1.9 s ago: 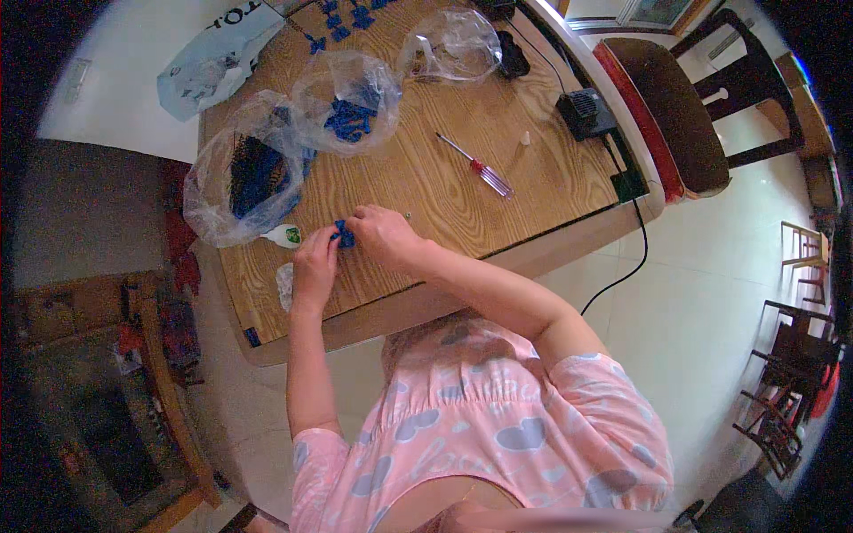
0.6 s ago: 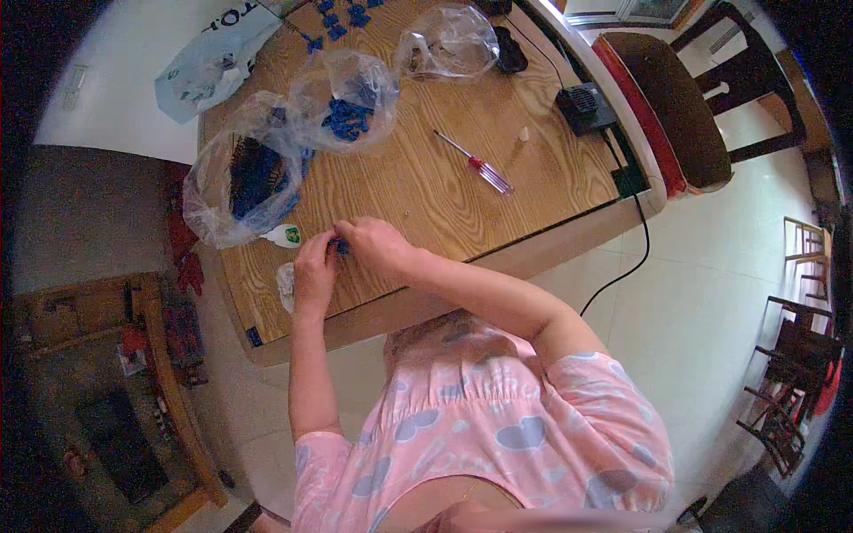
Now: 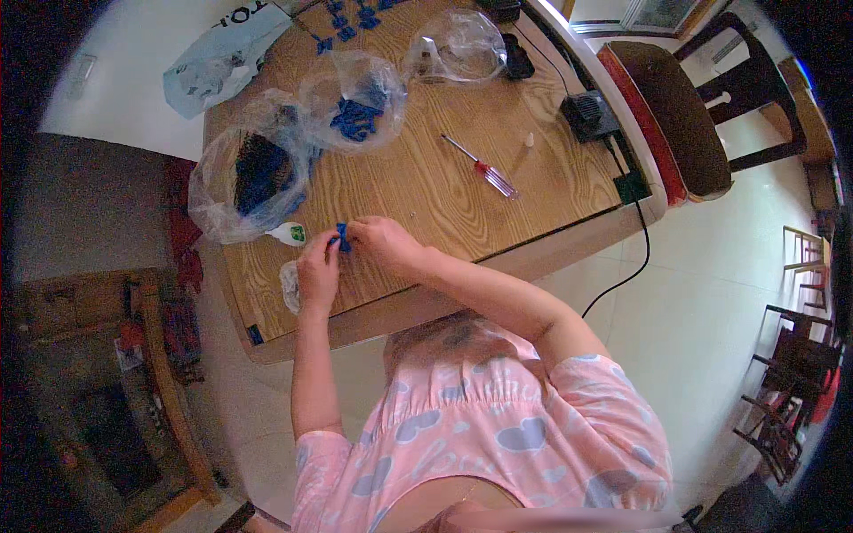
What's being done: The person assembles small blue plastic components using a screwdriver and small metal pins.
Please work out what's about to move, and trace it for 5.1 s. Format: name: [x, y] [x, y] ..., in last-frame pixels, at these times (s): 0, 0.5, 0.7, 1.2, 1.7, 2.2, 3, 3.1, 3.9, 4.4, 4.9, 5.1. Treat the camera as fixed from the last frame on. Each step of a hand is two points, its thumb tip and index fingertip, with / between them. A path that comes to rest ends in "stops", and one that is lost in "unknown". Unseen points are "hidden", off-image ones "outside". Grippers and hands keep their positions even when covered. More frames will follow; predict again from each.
blue plastic component: [343, 239] [347, 243] [343, 245] [340, 243] [341, 241] [341, 248] [357, 250] stops
left hand: [335, 242]/[334, 232] [333, 247]/[333, 240] [332, 249]/[331, 241] [326, 251]/[323, 242] [326, 251]/[324, 242] [330, 256]/[327, 248] [348, 257]/[346, 246] stops
right hand: [355, 244]/[352, 234] [365, 245]/[363, 234] [363, 247]/[359, 235] [354, 263]/[346, 223] [356, 259]/[348, 222] [366, 260]/[356, 234] [364, 250]/[363, 243] [366, 252]/[364, 243] stops

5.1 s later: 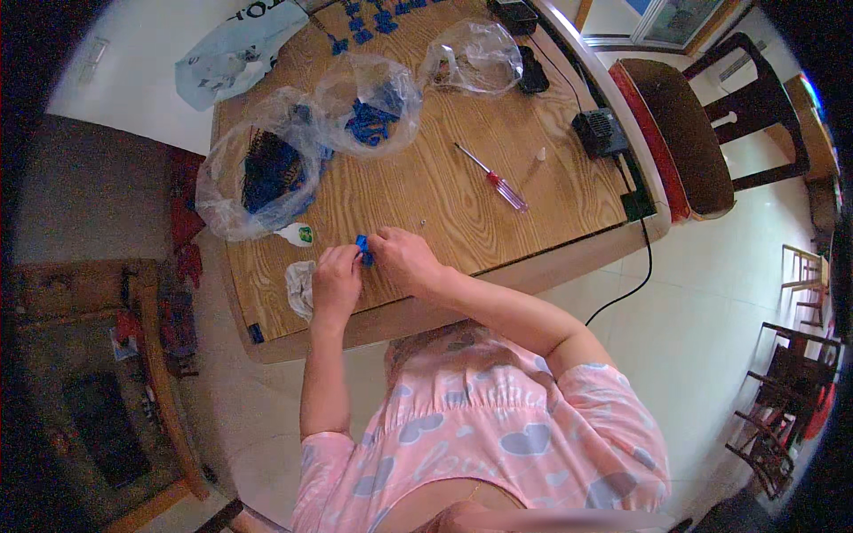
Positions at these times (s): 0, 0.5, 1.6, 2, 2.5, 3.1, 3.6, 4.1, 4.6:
blue plastic component: [364, 249] [359, 254] [386, 237] [397, 245] [402, 248] [402, 245] [400, 247] [399, 242] [375, 218]
left hand: [356, 257]/[355, 250] [348, 259]/[350, 249] [388, 248]/[376, 237] [403, 259]/[395, 247] [408, 261]/[403, 247] [407, 259]/[402, 246] [407, 260]/[404, 247] [403, 254]/[395, 243] [380, 228]/[366, 217]
right hand: [379, 258]/[373, 246] [368, 261]/[365, 248] [430, 219]/[430, 211] [401, 231]/[401, 223] [400, 242]/[399, 235] [403, 232]/[400, 228] [408, 240]/[403, 235] [401, 238]/[398, 232] [510, 196]/[508, 179]

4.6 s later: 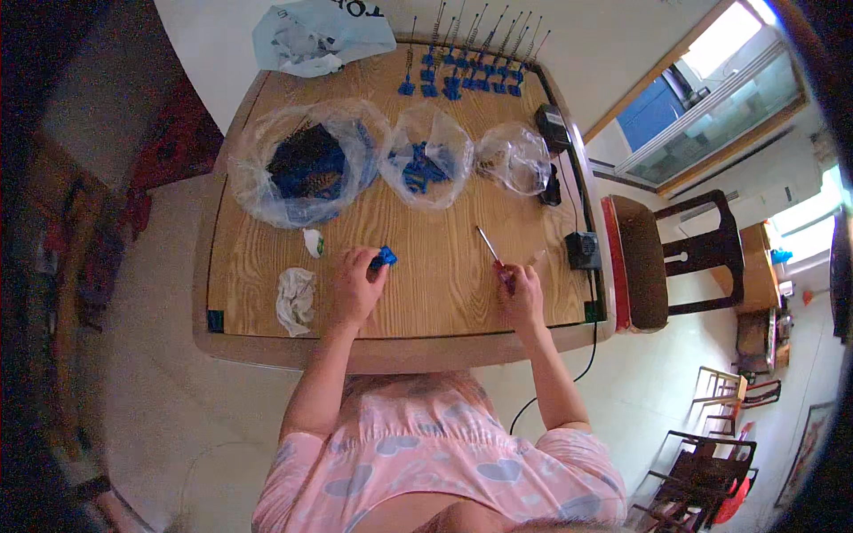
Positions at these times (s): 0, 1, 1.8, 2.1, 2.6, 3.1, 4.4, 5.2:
screwdriver with red and clear handle: [497, 264] [426, 289] [427, 288] [423, 290] [422, 285] stops
right hand: [501, 278]/[504, 264] [442, 305]/[439, 291] [440, 304]/[433, 288] [438, 308]/[439, 292] [434, 303]/[438, 289] [430, 301]/[435, 286] [431, 295]/[435, 277] [428, 290]/[433, 278]

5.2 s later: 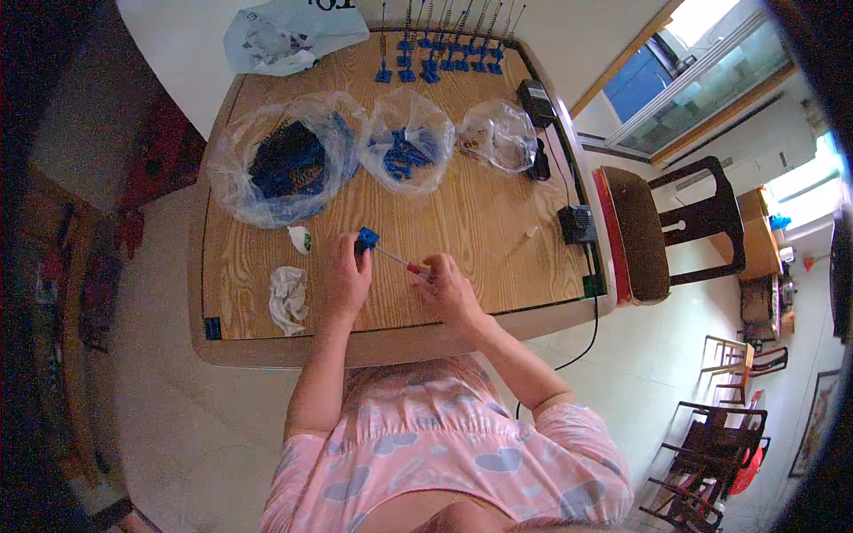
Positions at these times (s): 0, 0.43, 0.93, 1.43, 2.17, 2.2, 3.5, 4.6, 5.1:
screwdriver with red and clear handle: [412, 266] [416, 260] [417, 262] [417, 267] [447, 255] [447, 254] [440, 250] stops
right hand: [423, 276]/[427, 264] [428, 270]/[429, 258] [424, 276]/[427, 261] [428, 278]/[431, 261] [458, 265]/[462, 255] [458, 262]/[463, 252] [393, 251]/[390, 243] [387, 245]/[376, 236] [383, 249]/[376, 239]

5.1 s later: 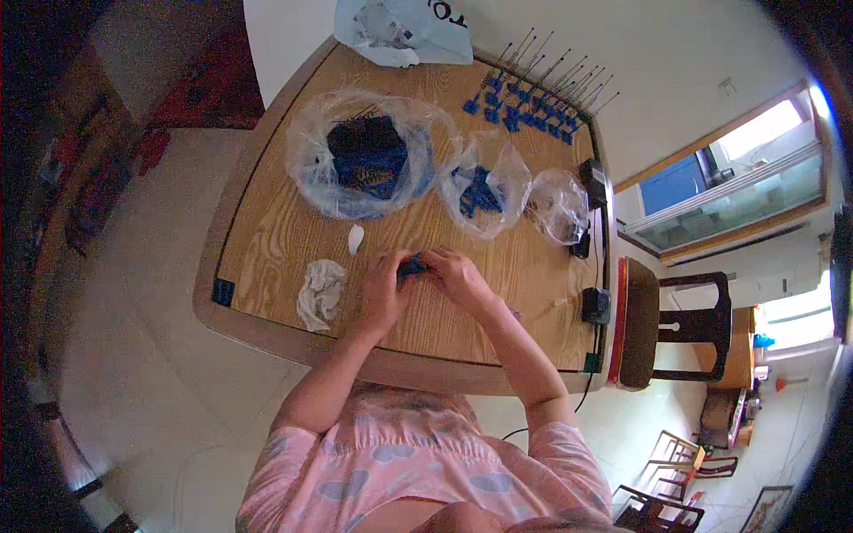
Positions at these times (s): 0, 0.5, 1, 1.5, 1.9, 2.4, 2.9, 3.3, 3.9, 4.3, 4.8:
screwdriver with red and clear handle: [490, 297] [490, 297] [492, 294] [451, 306] [448, 302] [448, 303] [448, 300] stops
right hand: [426, 275]/[423, 263] [428, 277]/[423, 262] [502, 310]/[510, 304] [462, 322]/[470, 314] [462, 320]/[469, 312] [459, 319]/[465, 311] [453, 314]/[462, 303] [455, 310]/[465, 296] [457, 308]/[466, 293] [458, 309]/[467, 293] [455, 307]/[458, 294]

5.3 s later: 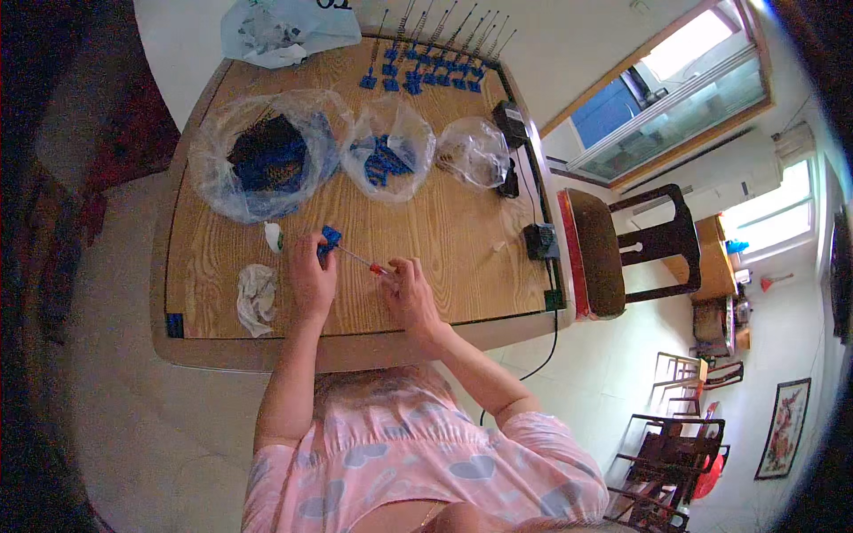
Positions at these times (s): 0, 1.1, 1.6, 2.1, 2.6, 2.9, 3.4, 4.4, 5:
right hand: [386, 282]/[390, 263] [378, 271]/[378, 264] [377, 268]/[374, 269] [378, 277]/[381, 265] [380, 279]/[387, 257] [404, 297]/[410, 274] [408, 294]/[404, 277] [396, 295]/[392, 268] [395, 290]/[388, 264]

